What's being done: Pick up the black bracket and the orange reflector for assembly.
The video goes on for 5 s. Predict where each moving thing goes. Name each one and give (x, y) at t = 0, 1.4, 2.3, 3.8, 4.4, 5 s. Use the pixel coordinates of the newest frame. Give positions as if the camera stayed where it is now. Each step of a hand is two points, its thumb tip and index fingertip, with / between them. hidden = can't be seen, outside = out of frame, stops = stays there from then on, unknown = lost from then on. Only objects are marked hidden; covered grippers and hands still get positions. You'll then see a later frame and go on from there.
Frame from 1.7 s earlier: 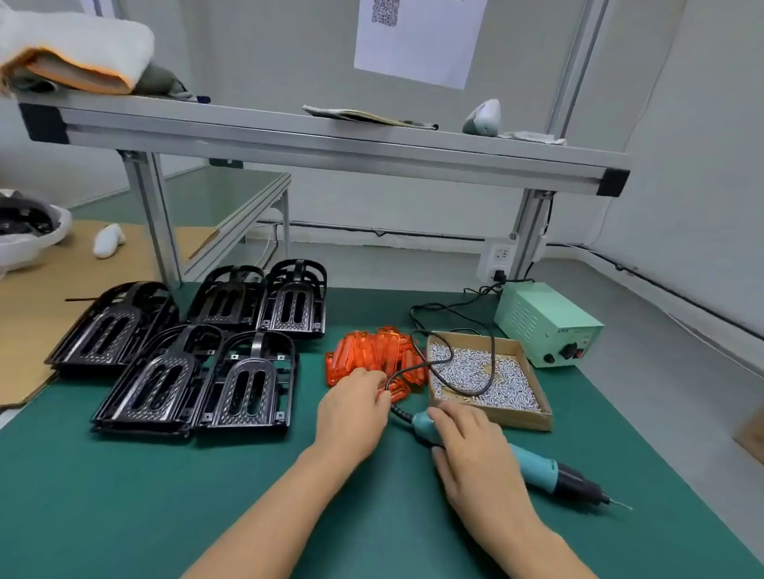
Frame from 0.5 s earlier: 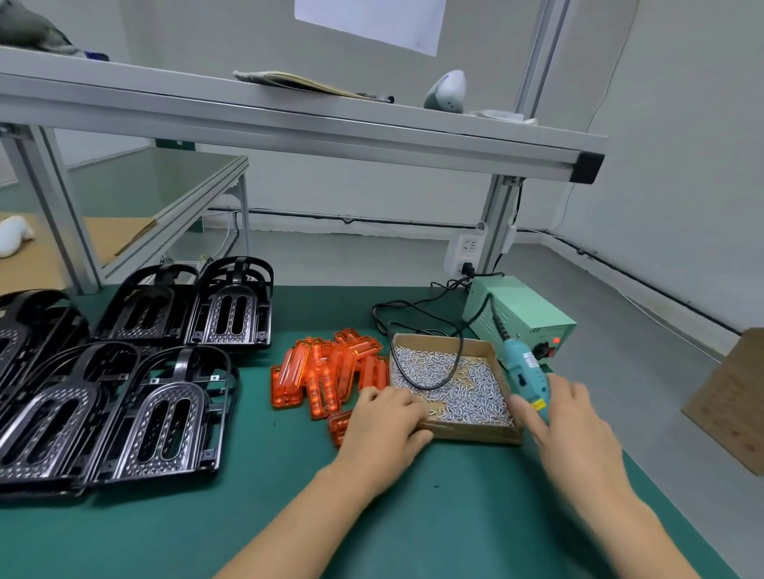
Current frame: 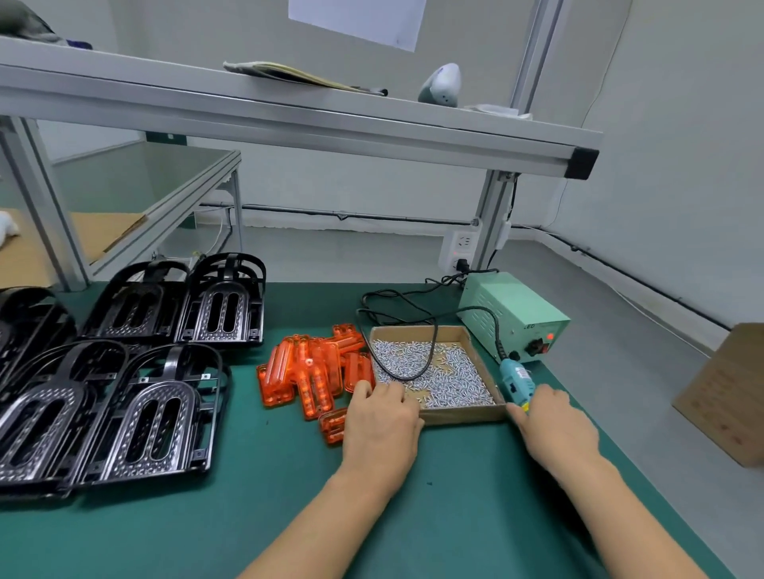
teal electric screwdriver: (537, 412) (546, 439) stops
black plastic bracket: (155, 418) (164, 413) (284, 488) (279, 551) stops
orange reflector: (335, 425) (335, 425) (335, 425) (322, 475) (322, 472) (336, 431)
left hand: (419, 441)/(409, 433) (144, 448)/(140, 410) (255, 457)/(254, 420) (285, 457)/(294, 445) (291, 486)/(292, 439) (332, 471)/(305, 447)
right hand: (509, 396)/(541, 395) (223, 434)/(227, 448) (302, 549)/(319, 513) (353, 478)/(349, 479) (353, 514)/(349, 465) (357, 424)/(364, 412)

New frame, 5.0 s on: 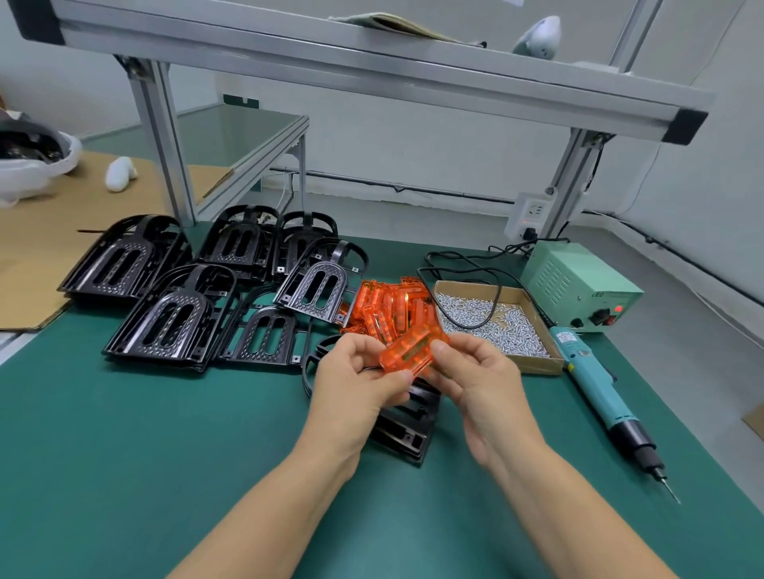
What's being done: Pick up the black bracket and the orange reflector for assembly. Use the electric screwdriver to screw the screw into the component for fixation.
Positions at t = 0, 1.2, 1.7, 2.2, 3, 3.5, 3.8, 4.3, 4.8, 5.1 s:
teal electric screwdriver: (606, 399) (606, 399) (606, 399) (606, 399) (606, 399) (606, 399) (606, 399) (607, 399) (663, 302) (724, 290)
black plastic bracket: (388, 408) (372, 409) (373, 419) (375, 417) (376, 413) (410, 442) (377, 413) stops
orange reflector: (413, 351) (396, 403) (397, 413) (403, 414) stops
orange reflector: hidden (346, 361) (346, 361) (346, 361) (344, 366) (349, 353) (380, 295) hidden hidden hidden
orange reflector: (381, 326) (381, 326) (381, 326) (381, 326) (381, 326) (381, 326) (381, 326) (405, 338) hidden hidden
left hand: (410, 379)/(391, 355) (343, 438)/(355, 440) (339, 469)/(352, 467) (337, 469)/(351, 460) (319, 343)/(350, 339) (349, 359)/(352, 356) (377, 293)/(379, 276) (394, 332)/(406, 308) (463, 325)/(470, 332) (471, 333)/(467, 337)
right hand: (432, 347)/(438, 338) (393, 414)/(384, 389) (385, 424)/(382, 403) (419, 430)/(417, 399) (398, 492)/(393, 362) (454, 509)/(415, 389) (403, 438)/(397, 354) (581, 395)/(601, 378) (625, 320)/(628, 288) (681, 260)/(696, 259)

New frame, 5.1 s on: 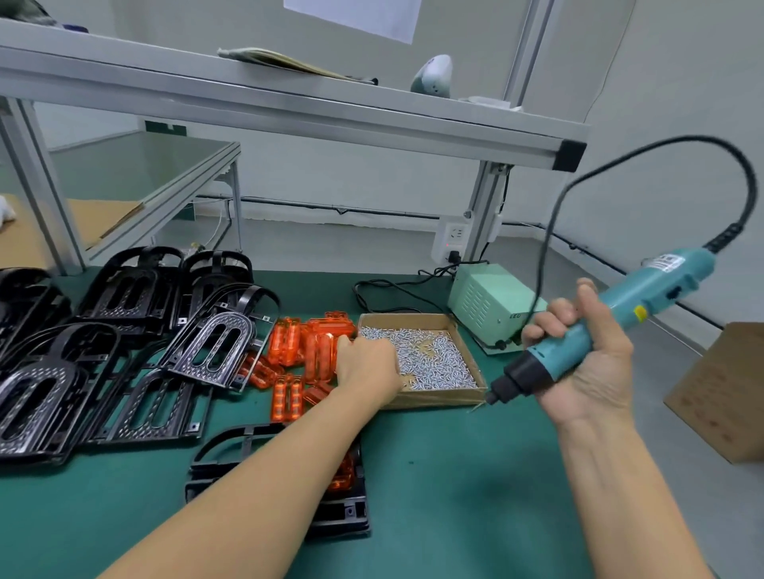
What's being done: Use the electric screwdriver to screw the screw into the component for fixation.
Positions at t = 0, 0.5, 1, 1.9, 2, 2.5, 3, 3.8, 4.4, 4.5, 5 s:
teal electric screwdriver: (603, 322) (574, 337) (490, 332) (465, 344) (466, 342) (461, 344) (468, 366) (428, 357) (404, 350) (402, 352) (387, 358)
small silver screw: hidden hidden (317, 428) (310, 439) (311, 440) (311, 444) (326, 437) (334, 468) (328, 474) (326, 476) (321, 479)
left hand: (396, 368)/(393, 373) (399, 350)/(404, 356) (319, 446)/(331, 417) (306, 456)/(326, 435) (304, 455)/(323, 437) (311, 454)/(324, 438) (329, 442)/(334, 425) (338, 521)/(352, 456) stops
right hand: (568, 291)/(580, 289) (547, 291)/(554, 296) (477, 287)/(494, 284) (447, 300)/(464, 292) (448, 299)/(465, 291) (439, 304)/(456, 293) (437, 327)/(454, 308) (379, 360)/(392, 334) (355, 367)/(375, 328) (348, 368)/(374, 333) (339, 383)/(347, 345)

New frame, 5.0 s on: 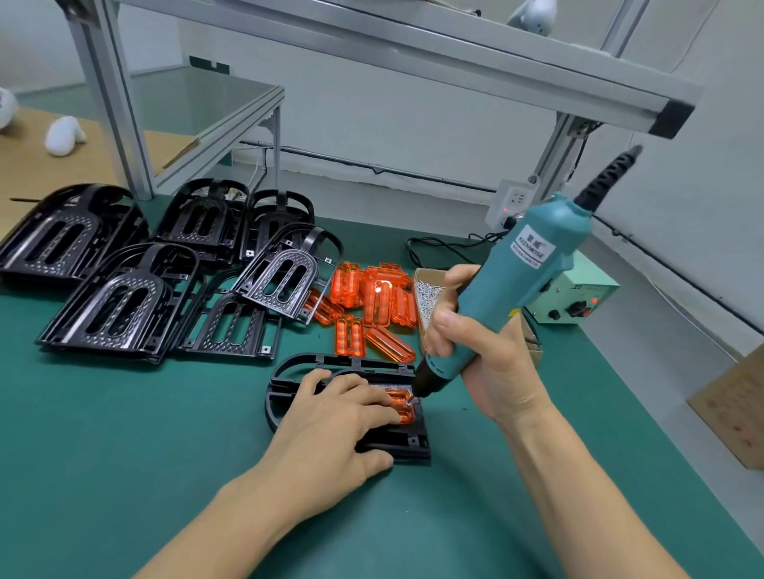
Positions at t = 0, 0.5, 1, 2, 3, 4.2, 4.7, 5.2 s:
teal electric screwdriver: (504, 293) (590, 258) (640, 301) (645, 303) (593, 282) (589, 289) (575, 302) (551, 297)
small silver screw: hidden hidden hidden hidden (402, 347) (395, 356) (383, 350) (372, 375)
left hand: (405, 444)/(417, 397) (406, 448)/(415, 402) (459, 315)/(461, 321) (458, 305)/(461, 310) (400, 356)/(409, 354) (390, 358)/(400, 360) (385, 358)/(394, 351) (345, 369)/(346, 327)
right hand: (430, 318)/(441, 283) (501, 261)/(530, 239) (571, 276)/(597, 274) (574, 278)/(597, 278) (563, 241)/(588, 243) (540, 258)/(567, 250) (526, 270)/(553, 263) (488, 278)/(514, 268)

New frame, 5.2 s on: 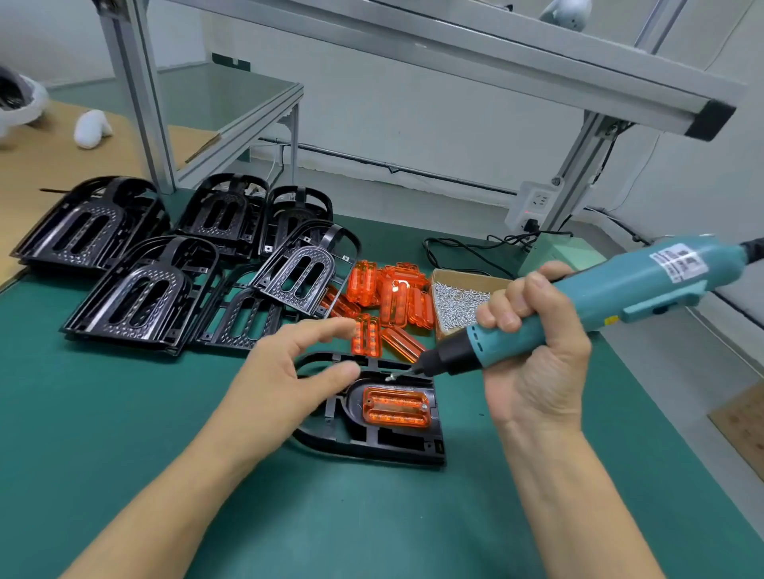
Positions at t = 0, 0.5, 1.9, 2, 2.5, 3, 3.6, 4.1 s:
teal electric screwdriver: (583, 303) (508, 290) (456, 281) (458, 281) (433, 272) (565, 297) (615, 387) (616, 422)
small silver screw: (392, 377) (372, 392) hidden hidden hidden hidden hidden hidden
left hand: (363, 370)/(366, 327) (377, 459)/(374, 348) (368, 464)/(364, 345) (367, 464)/(363, 346) (366, 466)/(361, 348) (365, 472)/(364, 339) (354, 473)/(347, 331) (348, 468)/(355, 326)
right hand: (516, 282)/(543, 272) (433, 293)/(453, 274) (374, 325)/(388, 297) (375, 324)/(388, 292) (365, 302)/(379, 280) (500, 295)/(520, 291) (595, 331)/(597, 364) (583, 374)/(619, 410)

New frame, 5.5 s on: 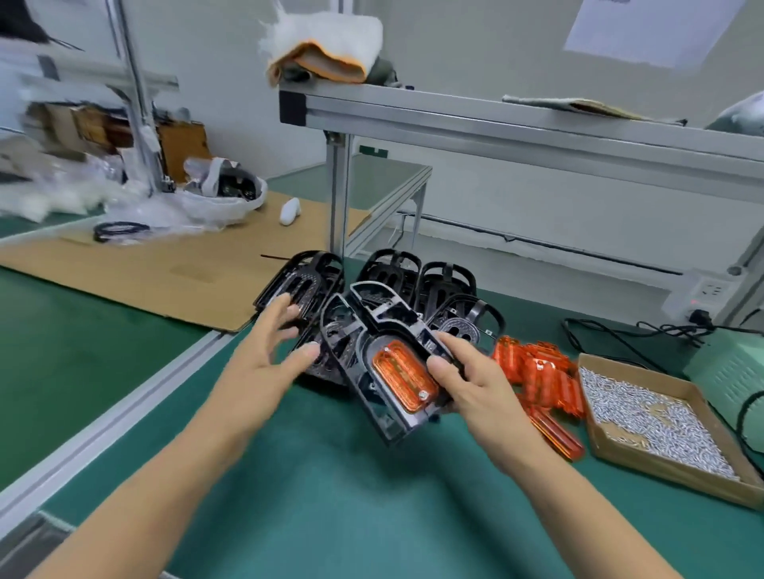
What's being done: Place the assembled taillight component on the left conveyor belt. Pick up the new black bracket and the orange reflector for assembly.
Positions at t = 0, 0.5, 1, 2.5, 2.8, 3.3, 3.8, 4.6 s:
black plastic bracket: (388, 361) (154, 344) (29, 358) (12, 388) (12, 388) (12, 388) hidden hidden
black plastic bracket: (463, 327) (463, 327) (463, 327) (463, 327) (463, 327) (463, 327) (458, 337) (487, 327)
orange reflector: (403, 375) (167, 356) (44, 370) (18, 392) (18, 392) hidden hidden hidden
left hand: (328, 349)/(294, 284) (138, 364)/(84, 322) (0, 379)/outside (262, 324)/(235, 289) (311, 331)/(288, 309) (350, 330)/(342, 300) (435, 334)/(429, 311) (453, 349)/(473, 327)
right hand: (428, 357)/(422, 331) (194, 336)/(198, 309) (85, 363)/(87, 340) (285, 350)/(301, 310) (351, 351)/(369, 316) (371, 356)/(388, 323) (474, 364)/(490, 327) (501, 362)/(500, 331)

